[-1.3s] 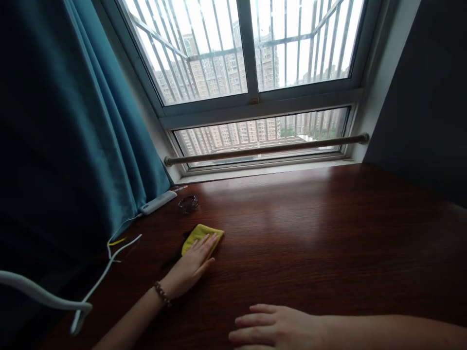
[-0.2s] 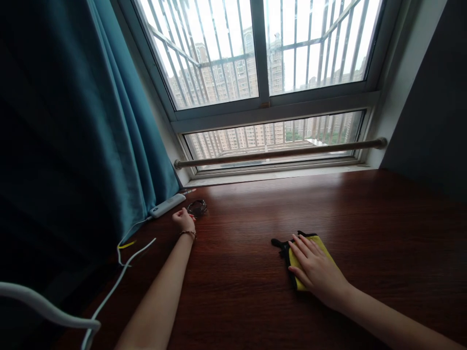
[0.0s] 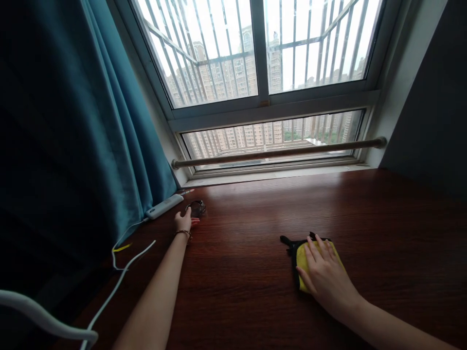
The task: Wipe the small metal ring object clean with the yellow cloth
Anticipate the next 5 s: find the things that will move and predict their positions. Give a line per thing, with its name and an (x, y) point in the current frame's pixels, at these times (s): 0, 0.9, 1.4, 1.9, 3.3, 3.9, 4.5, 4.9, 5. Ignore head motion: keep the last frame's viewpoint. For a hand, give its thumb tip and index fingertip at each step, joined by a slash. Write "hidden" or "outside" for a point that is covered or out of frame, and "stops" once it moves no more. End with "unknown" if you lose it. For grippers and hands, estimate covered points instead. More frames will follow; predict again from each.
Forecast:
yellow cloth with black trim: (314, 262) (312, 256) (290, 243) (293, 234) (292, 245) (293, 247) stops
small shiny ring-shaped dish: (196, 209) (230, 200) (260, 211) hidden (287, 228) (286, 232) (281, 227) stops
left hand: (191, 208)/(192, 212) (227, 202)/(232, 203) (257, 213)/(262, 214) unknown
right hand: (300, 265)/(303, 244) (296, 285)/(290, 254) (279, 226)/(285, 233) (293, 214)/(289, 219) (291, 225)/(291, 231) (290, 231)/(289, 234) (287, 224)/(289, 233) stops

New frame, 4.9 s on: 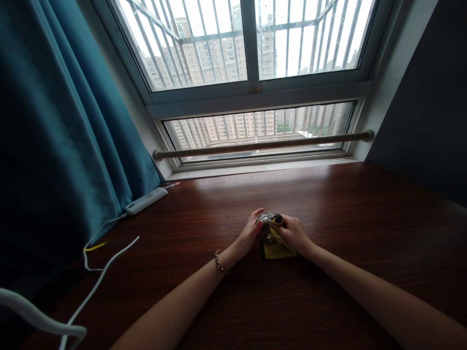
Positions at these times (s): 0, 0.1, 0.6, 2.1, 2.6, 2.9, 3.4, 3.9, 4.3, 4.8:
left hand: (261, 222)/(268, 213) (268, 234)/(264, 207) (271, 236)/(266, 210) (273, 242)/(260, 204) (270, 235)/(262, 207) (262, 224)/(265, 212) (272, 243)/(263, 208) (265, 229)/(270, 221) (276, 250)/(260, 206) (268, 236)/(271, 215)

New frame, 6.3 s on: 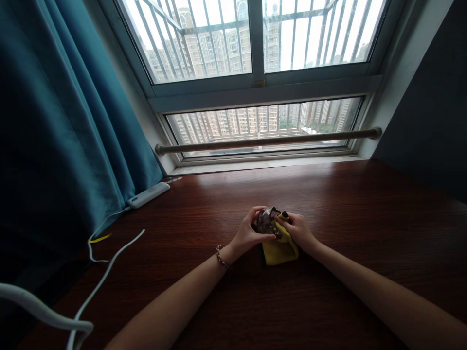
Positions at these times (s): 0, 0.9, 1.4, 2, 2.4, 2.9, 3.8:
yellow cloth with black trim: (280, 247) (278, 247) (278, 247) (279, 247) (282, 246) (282, 247) (273, 230)
small shiny ring-shaped dish: (266, 223) (265, 221) (267, 223) (267, 223) (269, 224) (269, 223) (252, 207)
left hand: (276, 239)/(268, 208) (272, 232)/(267, 206) (270, 227)/(267, 210) (272, 231)/(270, 208) (280, 250)/(264, 203) (278, 242)/(265, 209) (239, 203)/(261, 207)

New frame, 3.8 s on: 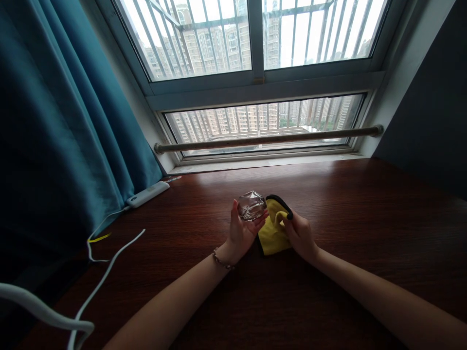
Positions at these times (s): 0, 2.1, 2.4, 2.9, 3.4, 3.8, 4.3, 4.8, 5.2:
small shiny ring-shaped dish: (252, 206) (262, 219) (258, 214) (261, 216) (265, 218) (267, 219) (261, 217) stops
left hand: (239, 203)/(262, 206) (250, 209)/(273, 227) (246, 208)/(270, 225) unknown
right hand: (285, 216)/(280, 218) (280, 222)/(274, 208) (277, 228)/(270, 213) (272, 236)/(263, 220) (276, 229)/(273, 208) (286, 220)/(277, 208) (285, 214)/(279, 219) (276, 219)/(273, 228) (280, 213)/(278, 224)

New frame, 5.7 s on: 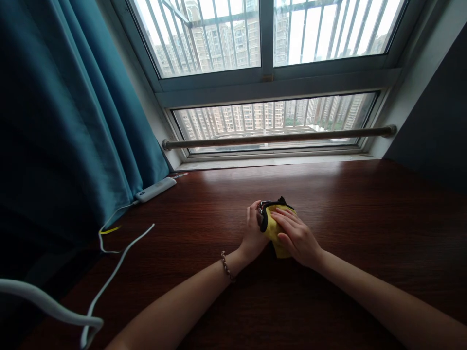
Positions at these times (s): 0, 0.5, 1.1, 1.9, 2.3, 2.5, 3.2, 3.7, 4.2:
yellow cloth with black trim: (279, 227) (279, 235) (284, 235) (289, 233) (284, 233) (285, 233) (289, 234) (285, 243) (287, 238)
small shiny ring-shaped dish: (266, 215) (271, 217) (271, 219) (275, 224) (271, 218) stops
left hand: (279, 225)/(261, 203) (280, 229)/(266, 204) (281, 238)/(267, 206) (285, 243)/(272, 208) (283, 233)/(268, 205) stops
right hand: (279, 232)/(272, 218) (273, 236)/(273, 233) (282, 224)/(281, 234) (288, 225)/(282, 235) (275, 230)/(273, 228) (277, 226)/(278, 234) (302, 199)/(294, 207) (280, 225)/(275, 226) (290, 206)/(282, 216)

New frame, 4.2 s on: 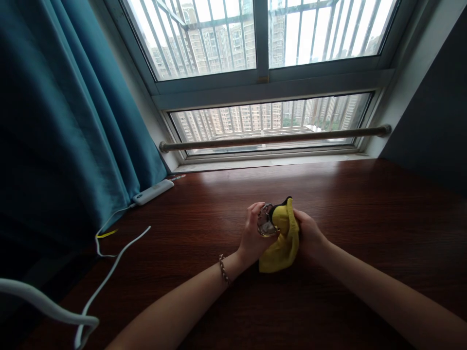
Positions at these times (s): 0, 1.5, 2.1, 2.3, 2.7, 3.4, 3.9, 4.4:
yellow cloth with black trim: (282, 238) (284, 242) (283, 240) (278, 251) (318, 235) (464, 265) stops
small shiny ring-shaped dish: (268, 221) (240, 208) (240, 208) (241, 208) (253, 209) (272, 224) (301, 214) (386, 192)
left hand: (277, 233)/(263, 205) (240, 203)/(239, 203) (242, 204)/(240, 204) (245, 205)/(241, 203) (259, 212)/(248, 201) (286, 243)/(262, 211) (293, 256)/(272, 206) (289, 243)/(277, 208)
right hand: (286, 207)/(278, 216) (267, 253)/(260, 249) (258, 257)/(262, 230) (277, 239)/(276, 227) (332, 224)/(336, 226) (317, 234)/(318, 209) (297, 229)/(300, 200) (386, 199)/(387, 183)

